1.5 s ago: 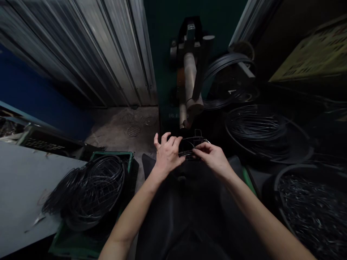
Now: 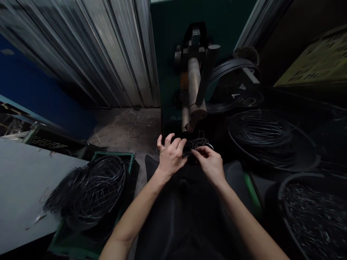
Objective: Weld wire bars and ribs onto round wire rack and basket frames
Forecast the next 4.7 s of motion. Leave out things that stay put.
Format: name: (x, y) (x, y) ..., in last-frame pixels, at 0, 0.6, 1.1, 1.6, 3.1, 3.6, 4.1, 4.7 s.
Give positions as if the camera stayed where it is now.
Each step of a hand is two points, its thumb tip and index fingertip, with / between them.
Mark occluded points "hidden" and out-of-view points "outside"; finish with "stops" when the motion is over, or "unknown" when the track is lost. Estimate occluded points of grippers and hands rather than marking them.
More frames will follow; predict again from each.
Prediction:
round wire basket frame: (188, 149) (189, 144) (189, 140) stops
left hand: (185, 153)/(186, 140) (185, 150)/(185, 137) (186, 147)/(186, 135) (185, 146)/(185, 134) (186, 145)/(184, 132) stops
right hand: (192, 149)/(194, 151) (192, 147)/(191, 149) (192, 145)/(192, 146) (192, 143)/(192, 145) (192, 143)/(194, 139) (191, 145)/(191, 142) stops

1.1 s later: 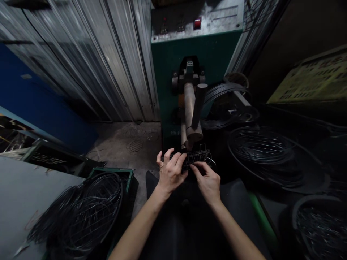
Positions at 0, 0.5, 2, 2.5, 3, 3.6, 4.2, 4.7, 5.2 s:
right hand: (192, 165)/(192, 166) (192, 163)/(192, 164) (192, 163)/(194, 158) (191, 165)/(192, 161) (191, 164)/(191, 163) (191, 164)/(192, 163) (191, 163)/(191, 162) (223, 161)/(219, 159) (199, 142)/(196, 142)

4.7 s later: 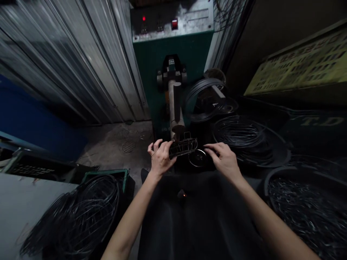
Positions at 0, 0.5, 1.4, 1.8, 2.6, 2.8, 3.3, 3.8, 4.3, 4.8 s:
round wire basket frame: (178, 149) (181, 149) (198, 186) (207, 205) (188, 206) (188, 206) (190, 205) (201, 206) (208, 218) (202, 227)
right hand: (206, 148)/(203, 147) (186, 135)/(183, 136) unknown

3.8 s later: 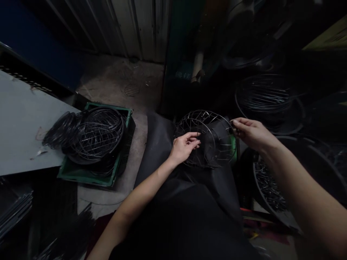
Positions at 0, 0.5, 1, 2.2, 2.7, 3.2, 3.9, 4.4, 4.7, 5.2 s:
round wire basket frame: (205, 139) (208, 147) (203, 149) (195, 147) (194, 145) (200, 141) (204, 140) (208, 146) (206, 146) (213, 138)
left hand: (199, 142)/(200, 136) (203, 151)/(205, 149) (199, 154)/(201, 156) (182, 149)/(183, 152) (190, 148)/(185, 143) (195, 146)/(181, 137) (200, 144)/(217, 127) (195, 150)/(220, 138) (193, 152)/(217, 141) (195, 141)/(219, 124)
right hand: (228, 122)/(230, 125) (239, 134)/(236, 136) unknown

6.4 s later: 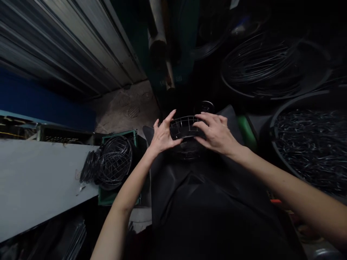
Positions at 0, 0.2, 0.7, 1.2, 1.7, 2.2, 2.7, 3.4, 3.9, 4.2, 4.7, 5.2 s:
left hand: (184, 140)/(177, 110) (185, 140)/(179, 113) (186, 135)/(178, 108) (172, 128)/(160, 109) (172, 130)/(161, 110) (172, 130)/(158, 112) (174, 132)/(159, 113) (174, 137)/(160, 116) (173, 138)/(159, 117) (172, 142)/(160, 119) (172, 144)/(159, 121) (173, 148)/(157, 124)
right hand: (198, 135)/(192, 126) (198, 135)/(190, 122) (193, 134)/(185, 116) (231, 110)/(230, 104) (216, 141)/(216, 143) (208, 146)/(213, 141) (206, 147)/(212, 145) (207, 144)/(215, 141) (207, 145)/(215, 140) (207, 144)/(214, 137) (212, 131)/(218, 121) (192, 131)/(186, 114)

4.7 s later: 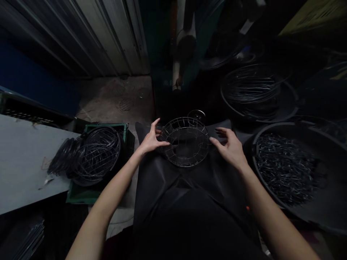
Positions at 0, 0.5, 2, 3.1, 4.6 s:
round wire basket frame: (185, 142) (185, 143) (186, 145) (188, 126) (176, 101)
left hand: (170, 144)/(159, 119) (170, 148)/(156, 121) (178, 139)/(172, 109) (179, 128)/(178, 93) (171, 104)/(166, 62)
right hand: (211, 138)/(216, 130) (193, 135)/(188, 118) (191, 133)/(186, 121) (192, 111)/(190, 111) (185, 84)/(183, 87)

